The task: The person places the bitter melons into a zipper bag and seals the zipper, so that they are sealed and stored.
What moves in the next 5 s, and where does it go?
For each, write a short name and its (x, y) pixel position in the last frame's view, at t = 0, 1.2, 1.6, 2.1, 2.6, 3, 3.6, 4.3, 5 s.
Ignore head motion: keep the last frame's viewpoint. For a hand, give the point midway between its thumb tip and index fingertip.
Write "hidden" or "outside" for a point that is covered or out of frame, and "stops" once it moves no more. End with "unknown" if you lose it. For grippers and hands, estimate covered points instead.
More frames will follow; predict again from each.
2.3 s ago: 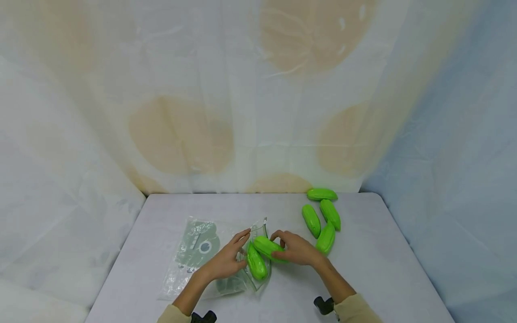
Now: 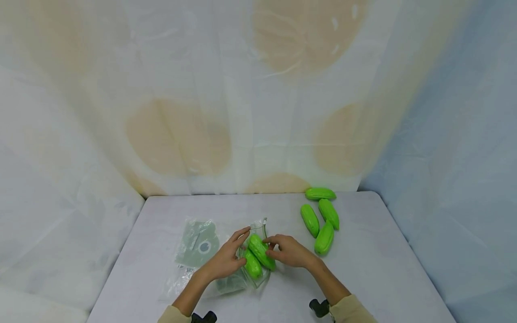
right hand: (266, 247) (263, 252) (262, 252) (259, 255) (260, 253) (266, 249) (283, 243) (307, 235) (322, 234)

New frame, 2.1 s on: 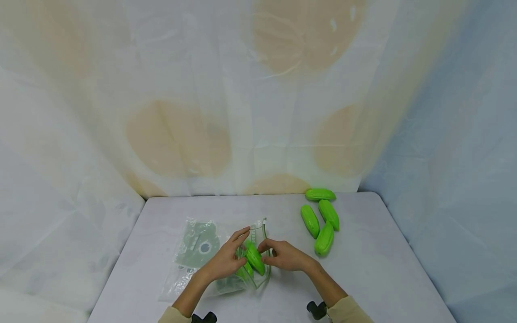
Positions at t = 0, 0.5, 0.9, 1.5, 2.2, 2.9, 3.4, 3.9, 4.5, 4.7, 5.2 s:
right hand: (260, 255) (261, 253) (267, 249) (284, 243) (307, 235) (322, 235) (325, 236) (324, 238) stops

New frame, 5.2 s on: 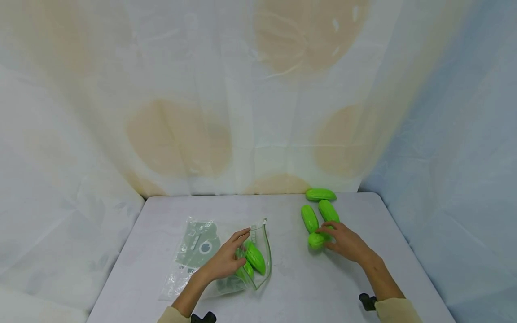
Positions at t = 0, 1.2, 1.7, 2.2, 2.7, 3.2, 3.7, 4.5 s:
green bitter melon: (321, 239) (301, 232) (290, 234) (284, 236) (280, 239) (278, 242) (276, 244) (275, 247)
right hand: (322, 240) (301, 232) (290, 231) (284, 230) (282, 230) (280, 233) (279, 235) (277, 237)

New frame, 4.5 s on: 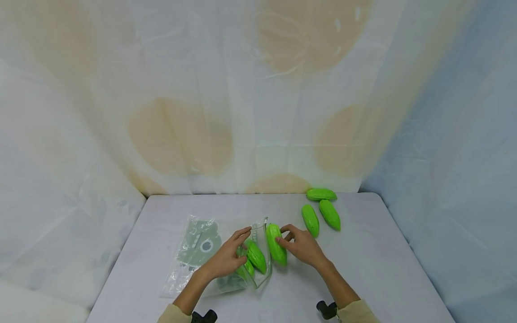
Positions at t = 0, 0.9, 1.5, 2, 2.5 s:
green bitter melon: (276, 245) (271, 251) (269, 254) stops
right hand: (278, 236) (273, 242) (271, 244) stops

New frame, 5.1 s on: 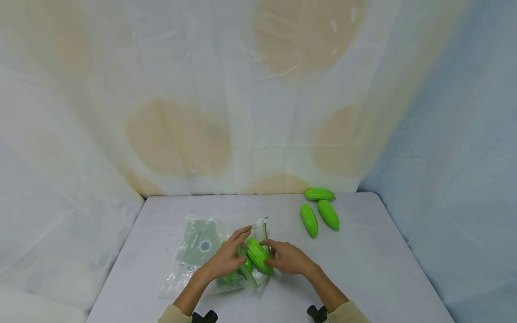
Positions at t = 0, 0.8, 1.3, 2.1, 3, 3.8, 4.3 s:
green bitter melon: (227, 265) (224, 261) (221, 260) stops
green bitter melon: (245, 262) (243, 260) (240, 260) (235, 257) stops
right hand: (262, 253) (262, 253) (260, 253) (258, 256) (259, 255) (268, 248) (283, 227)

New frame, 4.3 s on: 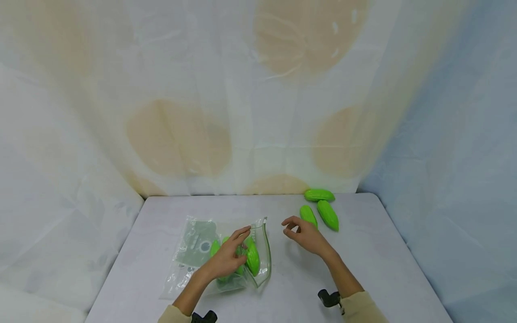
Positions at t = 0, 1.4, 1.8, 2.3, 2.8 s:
right hand: (283, 229) (306, 217) stops

